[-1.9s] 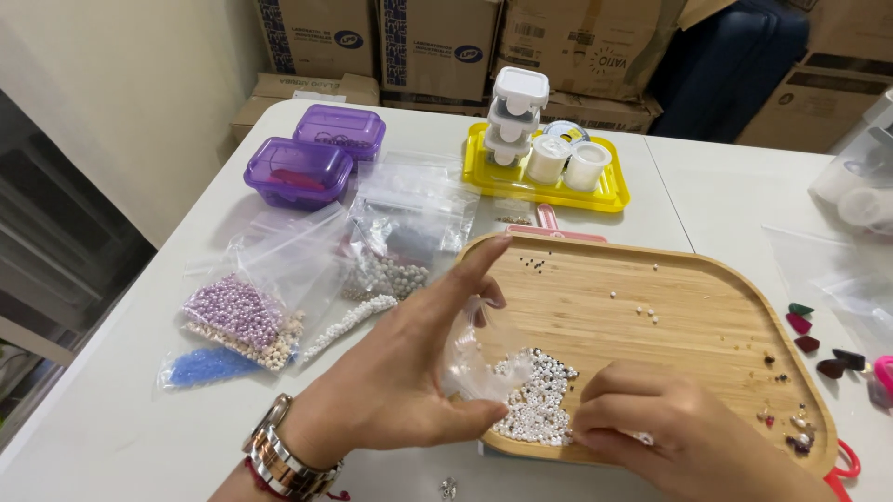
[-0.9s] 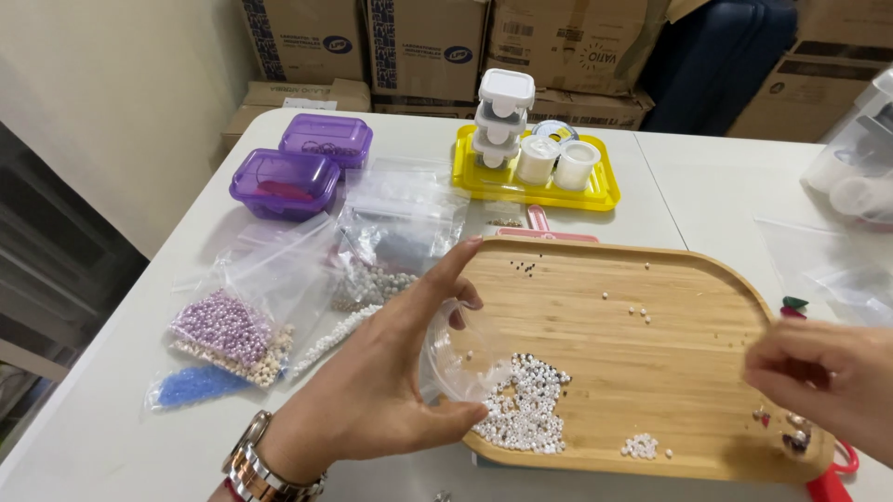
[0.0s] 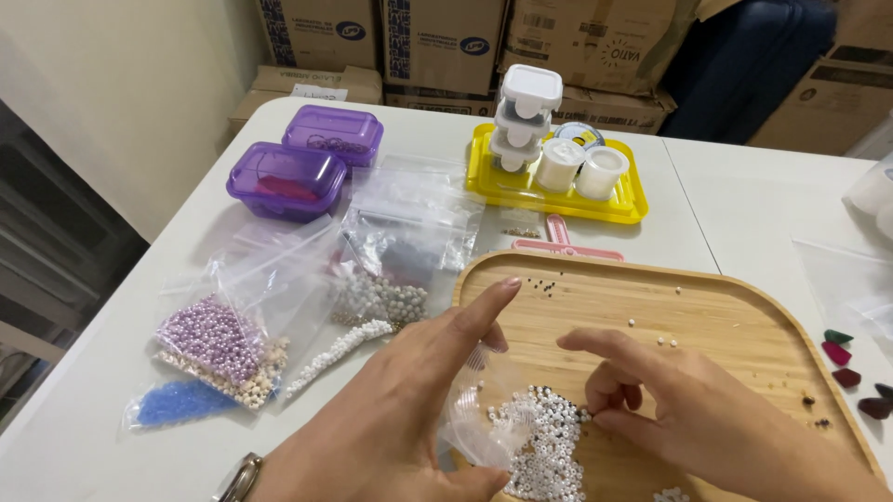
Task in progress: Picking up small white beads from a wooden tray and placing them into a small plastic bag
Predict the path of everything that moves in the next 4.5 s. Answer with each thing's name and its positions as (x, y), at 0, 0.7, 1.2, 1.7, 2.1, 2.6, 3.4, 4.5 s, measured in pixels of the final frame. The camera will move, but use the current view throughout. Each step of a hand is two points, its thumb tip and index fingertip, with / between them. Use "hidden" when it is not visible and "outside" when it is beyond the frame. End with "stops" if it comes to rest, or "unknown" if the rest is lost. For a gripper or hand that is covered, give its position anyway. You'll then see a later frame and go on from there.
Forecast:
small clear plastic cup: (483, 416) (480, 403) (480, 404) (473, 399) (473, 404) (477, 395) (481, 406) (503, 440)
left hand: (496, 476)/(512, 280) (490, 470)/(497, 269) (487, 469)/(494, 269) (484, 466)/(489, 264) (486, 470)/(493, 264) (486, 462)/(491, 259) (487, 465)/(499, 272) (525, 495)/(522, 294)
right hand: (608, 420)/(559, 346) (628, 491)/(590, 435) (621, 429)/(613, 415) (556, 324)/(561, 330) (637, 419)/(611, 324) (612, 404)/(573, 325) (606, 418)/(565, 354) (603, 415)/(608, 417)

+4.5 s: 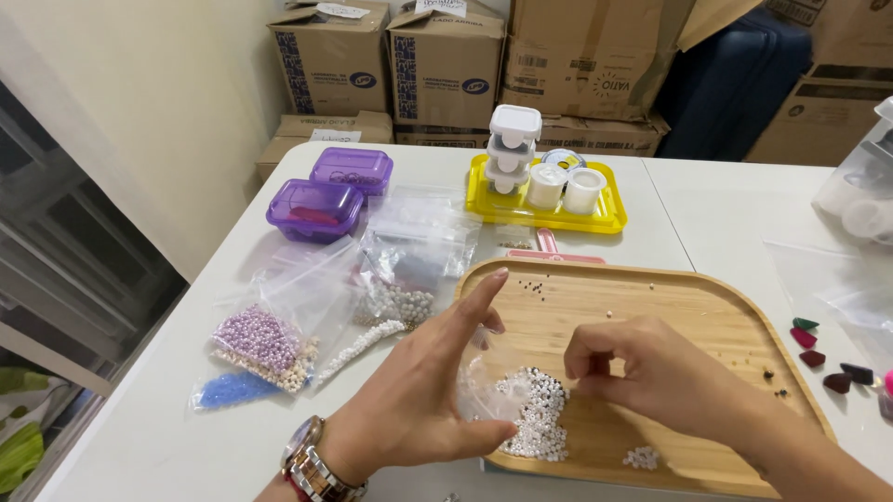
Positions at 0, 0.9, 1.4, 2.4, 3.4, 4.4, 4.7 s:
small clear plastic cup: (487, 385) (482, 371) (482, 369) (468, 363) stops
left hand: (508, 431)/(496, 272) (505, 417)/(487, 261) (500, 413)/(485, 261) (488, 407)/(471, 255) stops
right hand: (580, 383)/(582, 382) (575, 368)/(576, 368) (579, 391)/(558, 370) (565, 434)/(539, 406) (588, 424)/(550, 389) (583, 453)/(539, 400) (577, 452)/(535, 400)

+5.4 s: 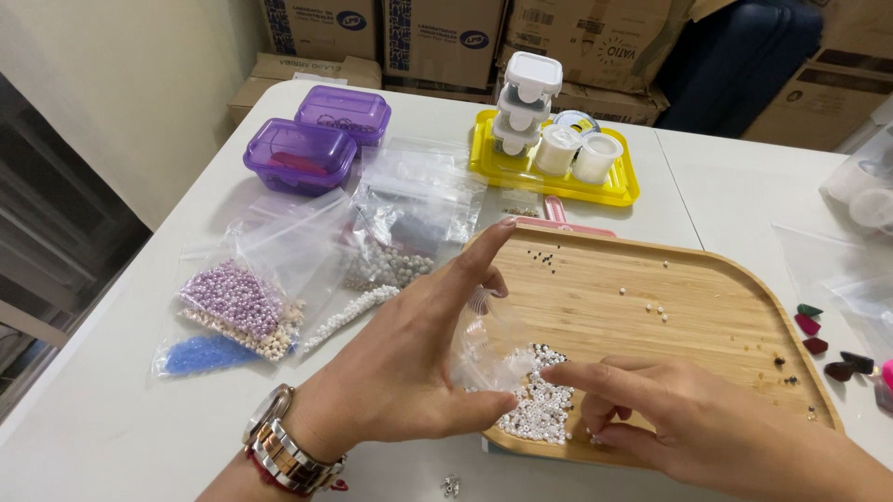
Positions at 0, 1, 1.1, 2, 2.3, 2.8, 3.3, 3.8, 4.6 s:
small clear plastic cup: (491, 350) (494, 365) (493, 367) (491, 355) (489, 358) (489, 361) (488, 335) (484, 321) (479, 318)
left hand: (508, 403)/(506, 220) (508, 420)/(514, 231) (507, 421)/(514, 234) (503, 410)/(505, 222) (501, 411)/(507, 220) (502, 417)/(512, 222) (502, 390)/(496, 216) (504, 380)/(485, 206) (500, 369)/(479, 204)
right hand: (592, 436)/(543, 374) (593, 435)/(531, 341) (591, 436)/(529, 344) (576, 436)/(540, 354) (575, 433)/(525, 350) (576, 409)/(528, 306) (613, 355)/(582, 319) (694, 326)/(616, 296) (673, 362)/(570, 333)

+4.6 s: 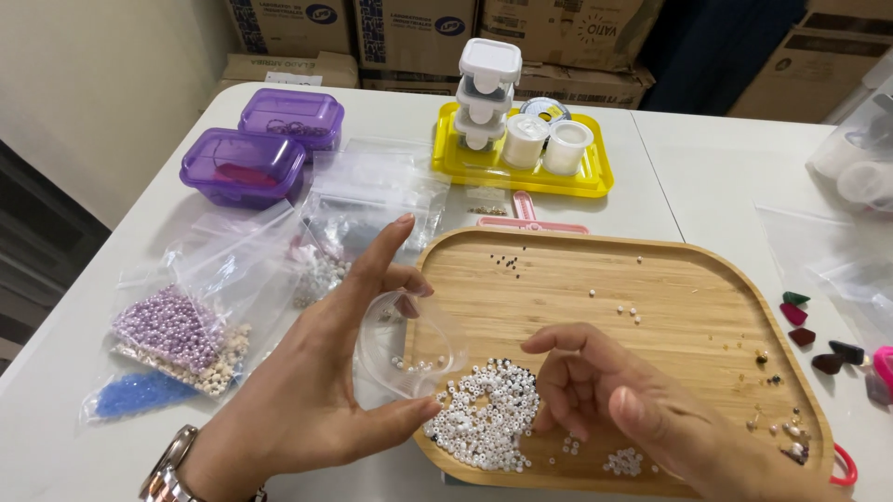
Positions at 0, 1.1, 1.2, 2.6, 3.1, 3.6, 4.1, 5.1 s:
small clear plastic cup: (409, 349) (394, 353) (394, 353) (389, 354) (388, 354) (385, 359) (405, 352) (410, 362)
small cluster of white beads: (624, 462) (624, 462) (624, 462) (624, 462) (624, 462) (624, 462) (624, 462) (630, 444)
single white bead: hidden hidden hidden hidden (518, 458) (539, 348) (554, 267) (553, 264)
left hand: (436, 404)/(405, 218) (426, 408)/(395, 220) (425, 408)/(394, 220) (419, 413)/(387, 217) (420, 411)/(387, 217) (418, 413)/(389, 220) (422, 408)/(403, 225) (433, 437)/(404, 234)
right hand: (619, 394)/(520, 353) (584, 456)/(557, 424) (557, 457)/(546, 443) (527, 454)/(516, 444) (535, 455)/(529, 453) (573, 319)/(576, 327) (557, 270)/(557, 271) (631, 460)/(626, 339)

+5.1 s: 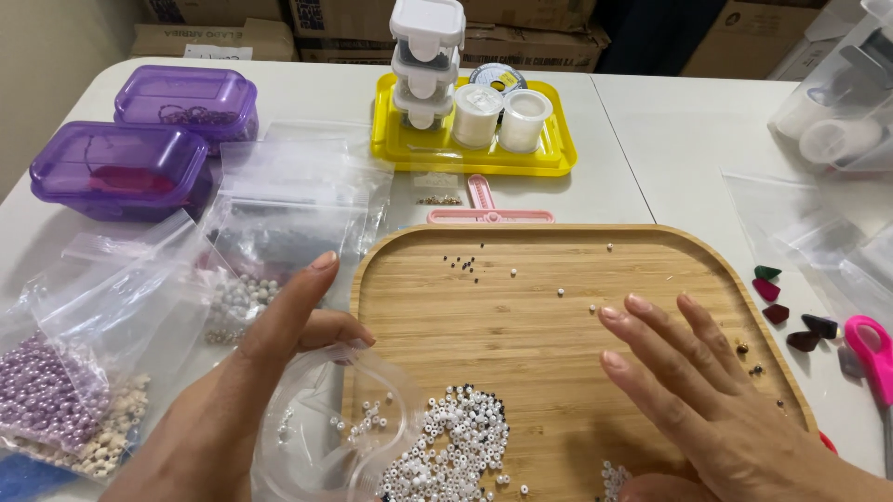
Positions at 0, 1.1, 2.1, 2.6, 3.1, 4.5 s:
small clear plastic cup: (339, 430) (335, 430) (328, 447) (318, 428) (319, 429) (329, 407)
small cluster of white beads: (614, 481) (609, 464) (611, 460) stops
left hand: outside/(320, 260) outside/(322, 262) outside/(307, 253) outside/(283, 245) outside/(283, 234) (295, 296)/(355, 334)
right hand: (614, 486)/(603, 359) (614, 477)/(619, 463) (388, 421)/(407, 424) (623, 412)/(592, 323) outside (714, 236)/(634, 204)

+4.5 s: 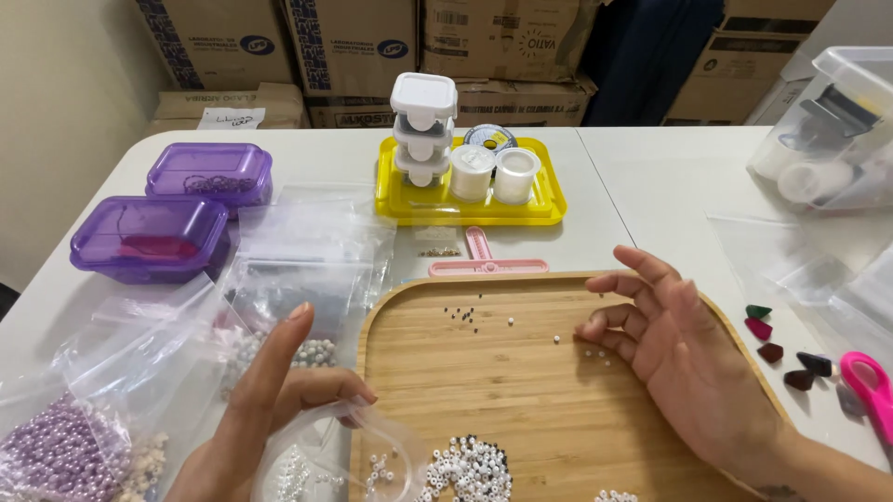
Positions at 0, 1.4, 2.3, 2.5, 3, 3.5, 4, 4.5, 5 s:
small clear plastic cup: (339, 460) (334, 461) (326, 466) (328, 470) (325, 470) (323, 470) (333, 471) (327, 477) (263, 476)
small cluster of white beads: (614, 496) outside (573, 448) (569, 449) (574, 467) (582, 437) (589, 408) (596, 381) hidden
left hand: (307, 353)/(363, 386) outside/(300, 319) outside/(298, 323) outside/(296, 320) outside/(294, 318) outside/(291, 317) (316, 358)/(313, 326) outside/(295, 318) outside/(224, 286)
right hand: (691, 285)/(619, 254) outside/(579, 378) (564, 438)/(540, 315) (561, 415)/(539, 300) outside/(518, 371) (544, 399)/(531, 301) (555, 361)/(546, 264) (554, 338)/(507, 286) (493, 342)/(455, 333)

